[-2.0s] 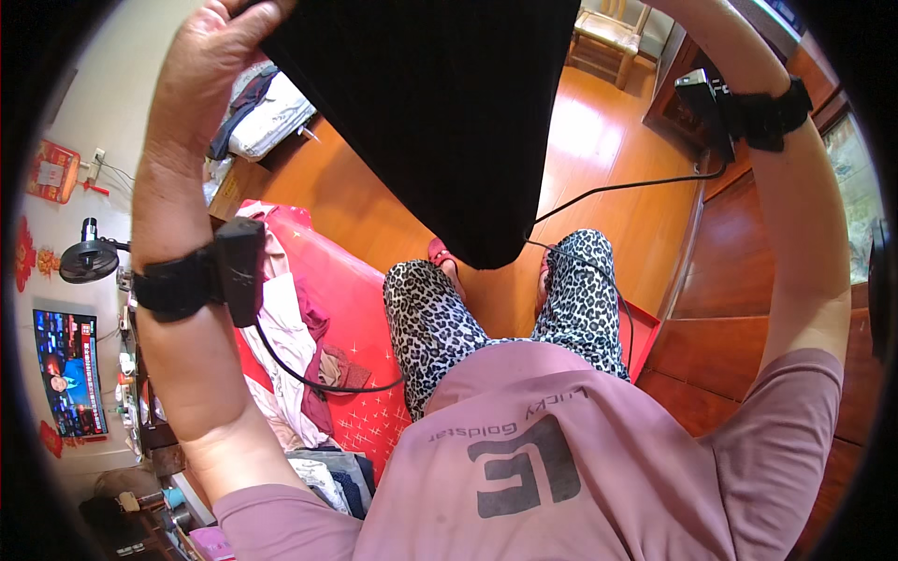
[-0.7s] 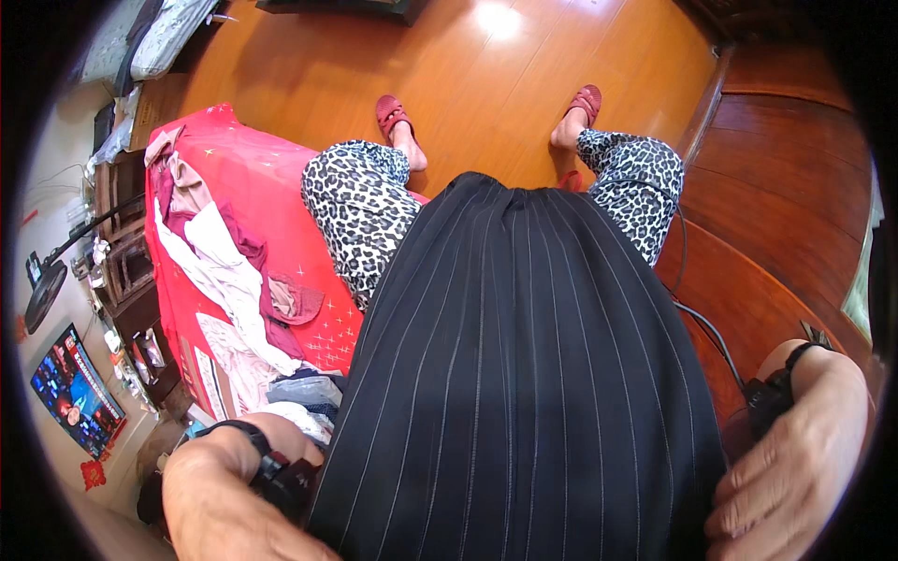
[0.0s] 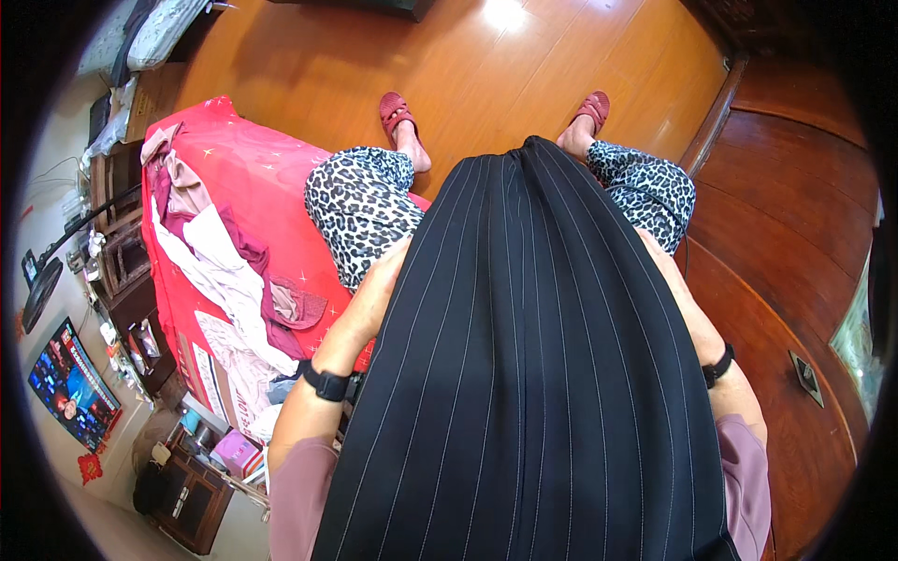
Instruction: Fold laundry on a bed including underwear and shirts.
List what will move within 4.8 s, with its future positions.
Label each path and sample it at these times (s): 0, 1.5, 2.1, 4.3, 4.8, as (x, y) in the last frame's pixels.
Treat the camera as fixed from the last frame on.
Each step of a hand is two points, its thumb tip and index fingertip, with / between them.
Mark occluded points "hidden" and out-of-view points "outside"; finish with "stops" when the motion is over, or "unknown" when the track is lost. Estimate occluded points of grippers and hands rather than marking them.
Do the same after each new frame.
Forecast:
black pinstriped trousers: (522, 365) (527, 380) (521, 354) (95, 444) outside
left hand: (422, 277)/(432, 240) (447, 216)/(458, 208) (403, 247)/(408, 245) unknown
right hand: (622, 268)/(619, 229) (601, 239)/(589, 224) (611, 254)/(601, 259) unknown

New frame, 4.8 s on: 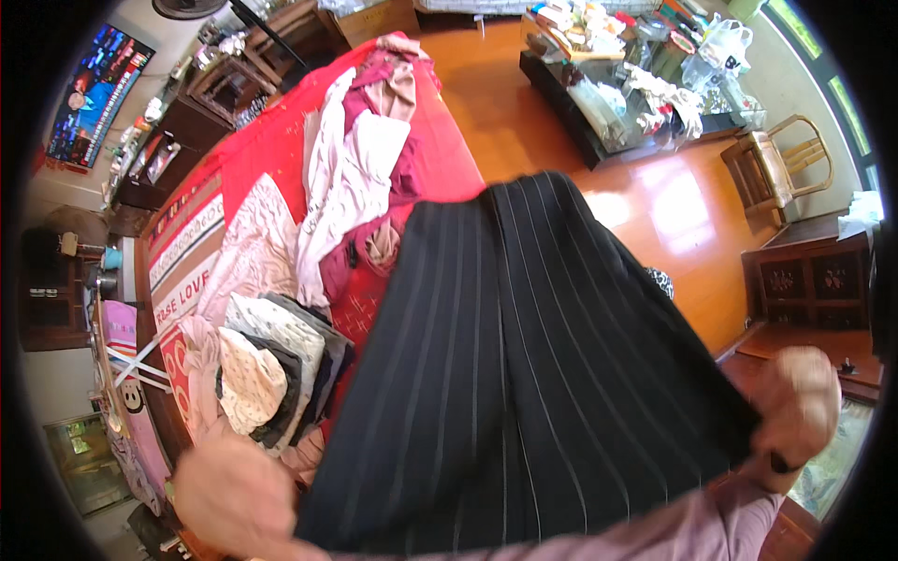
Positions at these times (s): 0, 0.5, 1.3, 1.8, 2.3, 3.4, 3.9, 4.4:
black pinstriped trousers: (512, 372) (542, 375) (288, 55) (406, 204) (413, 216) (414, 198) (398, 198) (402, 199)
left hand: (301, 523)/(296, 513) (271, 518)/(288, 527) (116, 92)/(117, 81) (380, 317)/(379, 316) (391, 338)/(389, 334) (334, 194)/(330, 198) (331, 204)/(324, 206) (356, 248)/(359, 257)
right hand: (772, 417)/(764, 418) (791, 392)/(795, 392) outside (522, 234)/(508, 233) (530, 262)/(522, 260) (441, 125)/(438, 123) (426, 159)/(410, 141) (430, 192)/(416, 166)

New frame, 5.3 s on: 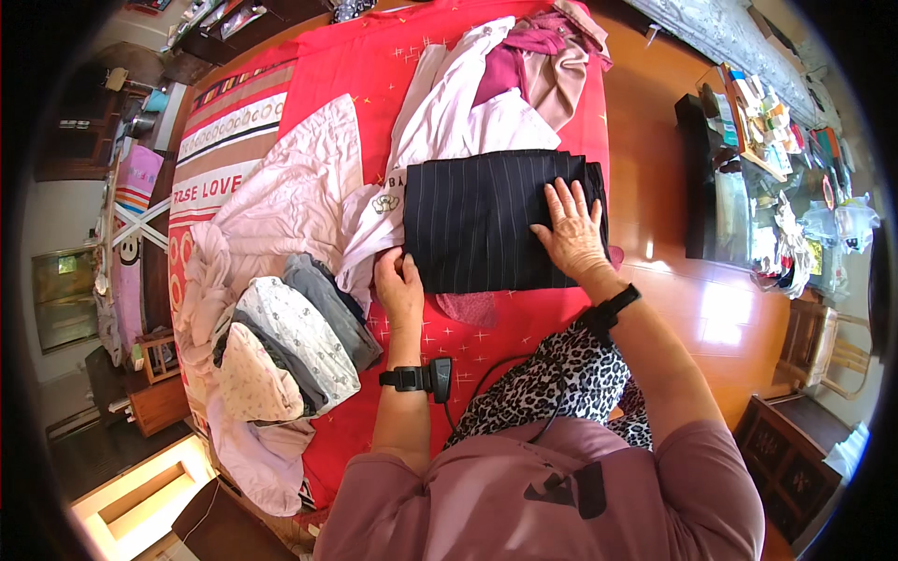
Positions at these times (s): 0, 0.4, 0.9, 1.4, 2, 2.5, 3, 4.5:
black pinstriped trousers: (501, 222) (506, 222) (506, 223) (499, 221) (502, 221) (502, 221) (496, 224) (534, 224)
left hand: (410, 250)/(400, 247) (430, 223)/(413, 223) (419, 225)/(400, 221) (432, 261)/(413, 262) (432, 258)/(414, 262) (410, 220)/(420, 208) (417, 224)/(415, 204) (552, 264)/(551, 214)
right hand: (536, 226)/(548, 184) (493, 236)/(491, 189) stops

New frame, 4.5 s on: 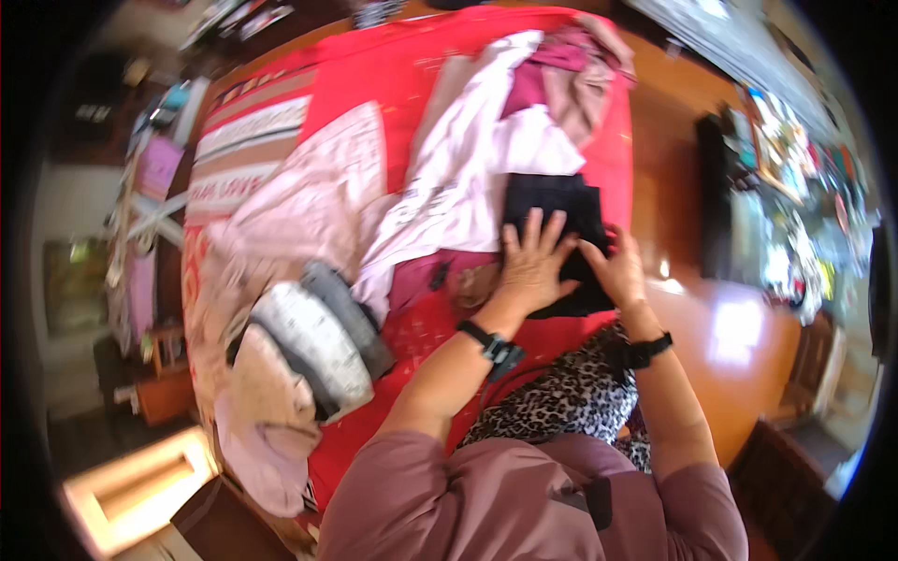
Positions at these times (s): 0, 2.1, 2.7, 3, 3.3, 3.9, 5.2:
black pinstriped trousers: (557, 241) (629, 325) (743, 356) (722, 340) (669, 327) (187, 405) (260, 376)
left hand: (572, 282)/(574, 232) (606, 398)/(657, 358) (748, 365)/(780, 328) (718, 360)/(729, 282) (510, 304)/(613, 281) (179, 415)/(175, 371) (256, 363)/(237, 341)
right hand: (582, 241)/(608, 220) (715, 360)/(666, 321) (747, 473)/(719, 364) (768, 462)/(754, 357) (743, 352)/(756, 302) (211, 427)/(183, 348) (301, 411)/(250, 371)

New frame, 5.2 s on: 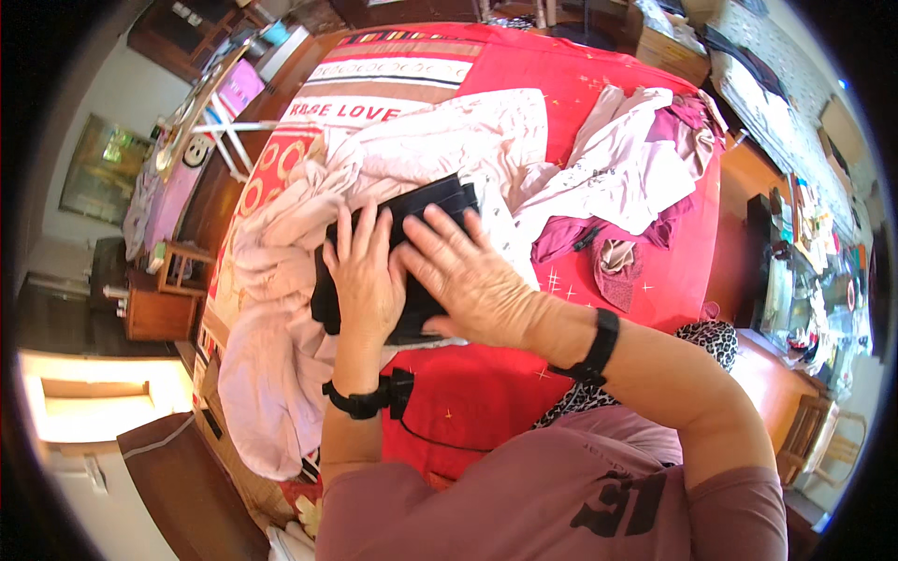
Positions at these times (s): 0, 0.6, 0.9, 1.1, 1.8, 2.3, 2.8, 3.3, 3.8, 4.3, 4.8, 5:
black pinstriped trousers: (400, 262) (415, 245) (405, 246) (402, 251) (441, 273) stops
pale pink shirt: (617, 175) (617, 175) (617, 175) (617, 175) (623, 167) (631, 167) (742, 222) (747, 363) (770, 298) (703, 321) (711, 312) (715, 305)
left hand: (400, 248)/(390, 213) (420, 229)/(408, 197) (409, 227)/(393, 196) (398, 233)/(384, 201) (550, 201)/(544, 181) (557, 164)/(545, 159) (787, 124)/(790, 133) unknown
right hand: (442, 316)/(415, 241) (462, 292)/(446, 217) (639, 301)/(630, 254) (733, 353)/(729, 318) (679, 361)/(677, 345) (689, 352)/(680, 339) (716, 348)/(720, 323) (733, 397)/(736, 376) (708, 384)/(696, 371) (760, 350)/(753, 347) (722, 389)/(718, 380) (730, 386)/(729, 384)

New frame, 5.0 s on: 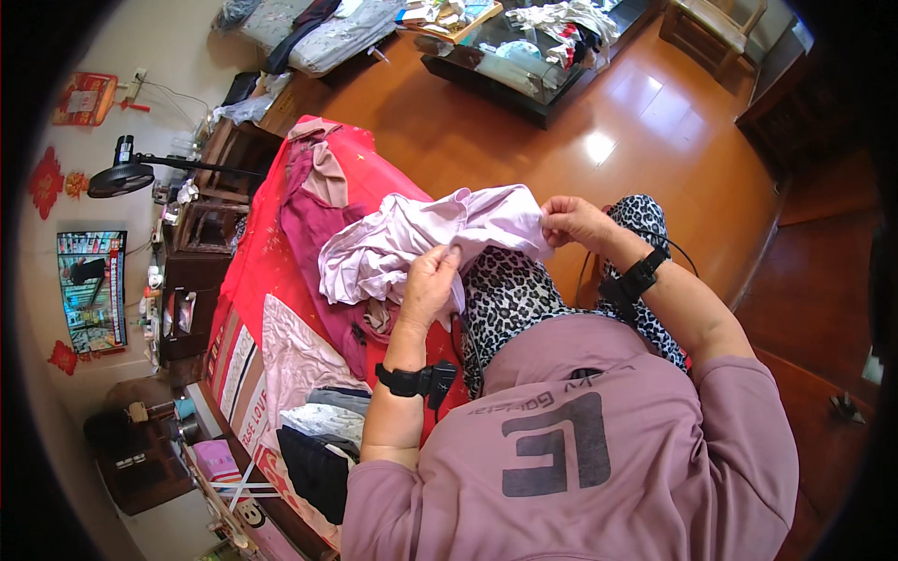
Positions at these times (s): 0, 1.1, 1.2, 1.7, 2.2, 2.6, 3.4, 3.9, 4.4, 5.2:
pale pink shirt: (428, 241) (422, 246) (423, 241) (481, 232) (471, 261) (489, 230) (494, 237) (532, 248) (422, 255) (374, 244)
left hand: (458, 245)/(466, 253) (429, 255)/(442, 241) (440, 268)/(454, 251) (446, 262)/(427, 236) (441, 212)/(455, 195) (506, 264)/(519, 259) (486, 264)/(502, 260) (512, 309)/(519, 278) (332, 237)/(345, 247) (159, 260)/(174, 260)
right hand: (543, 219)/(542, 218) (489, 274)/(471, 266) (470, 275)/(451, 257) (444, 201)/(427, 185) (453, 232)/(435, 191) (464, 172)/(430, 147) (449, 161)/(422, 137) (456, 140)/(423, 152) (508, 210)/(485, 208) (690, 108)/(681, 108)

